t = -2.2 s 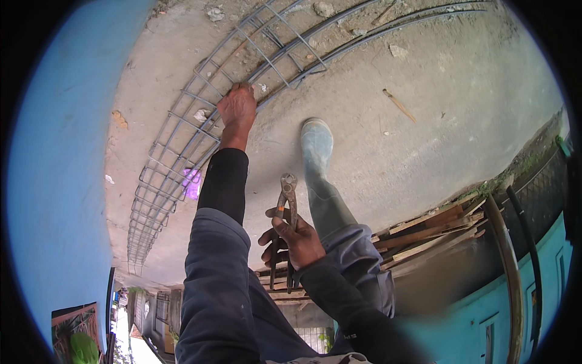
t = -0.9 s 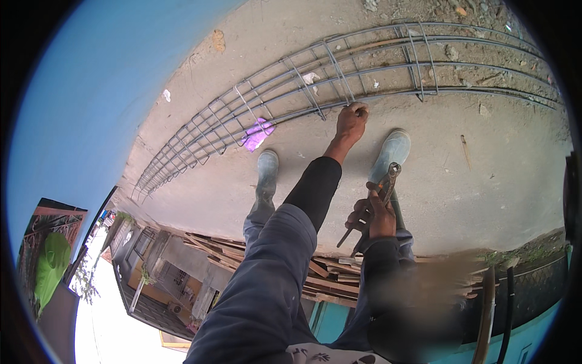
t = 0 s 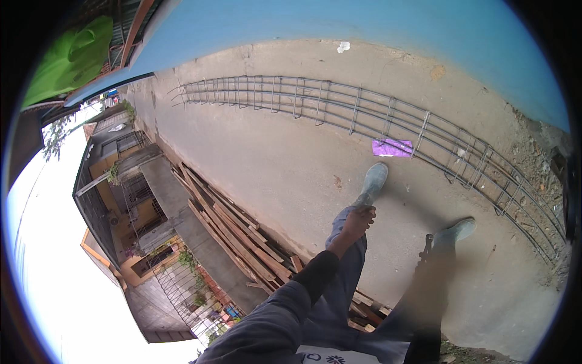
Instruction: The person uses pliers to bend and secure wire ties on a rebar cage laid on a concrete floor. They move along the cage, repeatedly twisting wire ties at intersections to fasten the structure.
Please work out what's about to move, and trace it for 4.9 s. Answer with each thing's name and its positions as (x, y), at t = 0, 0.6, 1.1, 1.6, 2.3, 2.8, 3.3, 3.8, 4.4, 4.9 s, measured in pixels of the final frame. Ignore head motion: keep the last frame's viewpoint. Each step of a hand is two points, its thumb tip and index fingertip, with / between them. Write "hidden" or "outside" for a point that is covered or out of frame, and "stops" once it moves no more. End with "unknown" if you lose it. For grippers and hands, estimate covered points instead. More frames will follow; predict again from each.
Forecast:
metal pliers with orange bands: (427, 248) (410, 260) (452, 239) (303, 180) (190, 93) (174, 116) (174, 122) (145, 101) (146, 99) (164, 84)
left hand: (372, 210)/(374, 210) (261, 236)/(267, 234) (278, 277)/(283, 277) (220, 250)/(225, 248) (198, 219)/(205, 218) (184, 199)/(189, 198) (157, 174)/(162, 174) (161, 168)/(166, 168) (149, 141)/(153, 140) (159, 117)/(163, 116)
right hand: (417, 262)/(419, 254) (404, 276)/(408, 261) (446, 245)/(450, 244) (299, 185)/(306, 186) (194, 105)/(197, 104) (174, 121)/(177, 120) (173, 128)/(176, 128) (145, 105)/(147, 103) (146, 103)/(148, 103) (165, 90)/(167, 88)

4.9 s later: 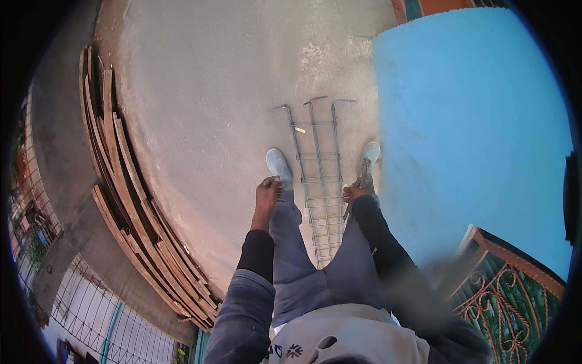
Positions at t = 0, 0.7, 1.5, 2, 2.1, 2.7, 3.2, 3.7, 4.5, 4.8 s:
long steel rebar cage: (326, 223) (329, 179) (329, 173) (334, 171) (336, 169) (335, 160) (327, 163) (318, 152) stops
metal pliers with orange bands: (359, 182) (342, 132) (350, 130) (351, 129) (352, 130) (362, 144) (345, 101) (346, 90) (337, 88) (333, 88)
left hand: (276, 180)/(277, 179) (298, 138)/(294, 140) (308, 140)/(299, 139) (307, 130)/(300, 130) (304, 124)/(299, 128) (305, 125)/(303, 123) (308, 124)/(305, 123) (310, 126)/(304, 124) stops
right hand: (347, 186)/(348, 185) (338, 132)/(336, 133) (347, 130)/(342, 132) (347, 128)/(344, 131) (348, 129)/(345, 132) (356, 148)/(357, 149) (339, 106)/(340, 108) (341, 86)/(345, 92) (324, 101)/(327, 103) (328, 103)/(328, 103)

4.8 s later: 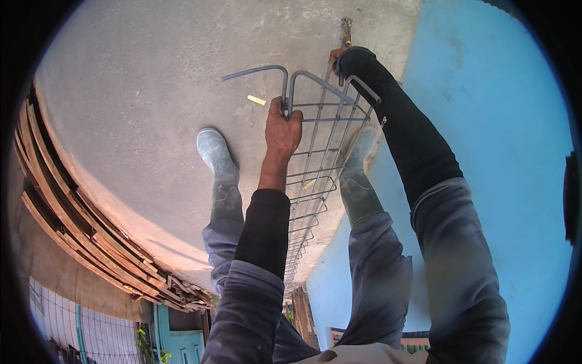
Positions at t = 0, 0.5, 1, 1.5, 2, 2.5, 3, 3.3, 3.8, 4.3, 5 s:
metal pliers with orange bands: (346, 45) (326, 41) (329, 44) (320, 47) (325, 45) (323, 44) (323, 41) (311, 16) (330, 34) (306, 36) (345, 60)
right hand: (329, 68)/(328, 66) (320, 55)/(320, 62) (316, 56)/(315, 58) (319, 72)/(306, 62) (320, 65)/(313, 60) (318, 62)/(321, 66) (322, 57)/(340, 59) (340, 39)/(333, 24) (334, 55)/(346, 50) (324, 47)/(329, 33) (365, 61)/(364, 55)

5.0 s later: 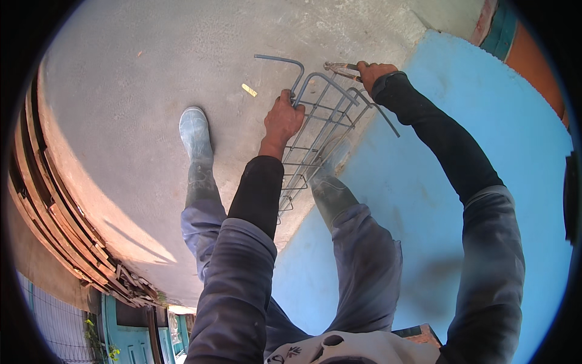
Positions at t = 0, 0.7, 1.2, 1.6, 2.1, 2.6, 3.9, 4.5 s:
long steel rebar cage: (295, 184) (294, 195) (299, 204) (308, 214) (330, 263) stops
metal pliers with orange bands: (350, 71) (382, 85) (386, 97) (410, 138) (308, 207) (289, 230) (346, 300) (248, 312)
left hand: (301, 107)/(290, 95) (296, 104)/(284, 91) (295, 101)/(276, 88) (294, 103)/(272, 91) (273, 106)/(261, 99) (277, 103)/(269, 103) (76, 288)/(77, 270) (100, 314)/(95, 286)
right hand: (368, 76)/(368, 71) (378, 115)/(387, 105) (377, 124)/(385, 115) (393, 147)/(394, 153) (299, 221)/(298, 220) (279, 249)/(280, 244) (330, 310)/(336, 298) (235, 324)/(239, 310)

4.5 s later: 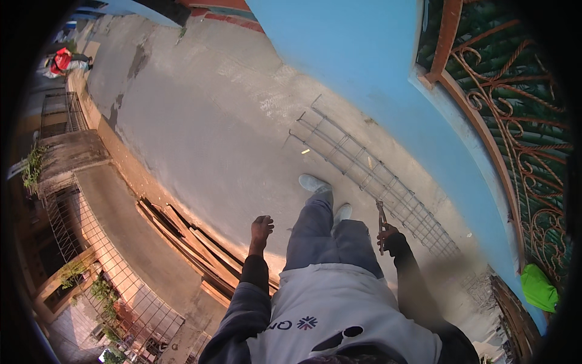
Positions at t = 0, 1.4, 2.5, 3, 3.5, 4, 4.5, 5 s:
metal pliers with orange bands: (382, 221) (376, 252) (389, 235) (397, 240) (403, 237) (396, 229) (359, 226) (313, 238)
left hand: (268, 217)/(270, 217) (256, 189)/(257, 191) (270, 188)/(272, 194) (283, 191)/(284, 197) (289, 191)/(290, 196) (277, 194)/(277, 198) (262, 202)/(252, 209) (235, 202)/(227, 206)
right hand: (378, 234)/(380, 227) (371, 260)/(374, 254) (387, 240)/(386, 238) (394, 244)/(393, 245) (394, 252)/(395, 249) (385, 239)/(387, 237) (347, 236)/(352, 234) (297, 251)/(301, 250)

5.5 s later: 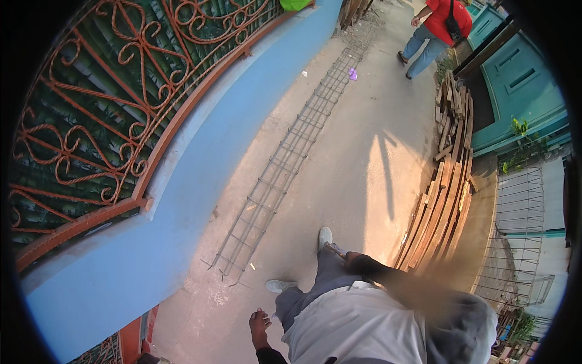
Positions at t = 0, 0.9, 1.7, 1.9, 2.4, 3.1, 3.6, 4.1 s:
metal pliers with orange bands: (338, 252) (322, 132) (377, 86) (383, 87) (397, 62) (420, 56) (442, 63) (445, 65)
left hand: (260, 308)/(265, 312) (326, 121)/(325, 126) (382, 89)/(379, 91) (388, 92)/(386, 94) (401, 65)/(399, 65) (423, 60)/(422, 61) (444, 66)/(443, 67) (448, 66)/(447, 67)
right hand: (342, 264)/(346, 260) (403, 170)/(402, 174) (435, 150)/(433, 152) (448, 119)/(447, 120) (443, 103)/(441, 105) (453, 94)/(452, 96) (456, 100)/(457, 100) (460, 89)/(460, 92)

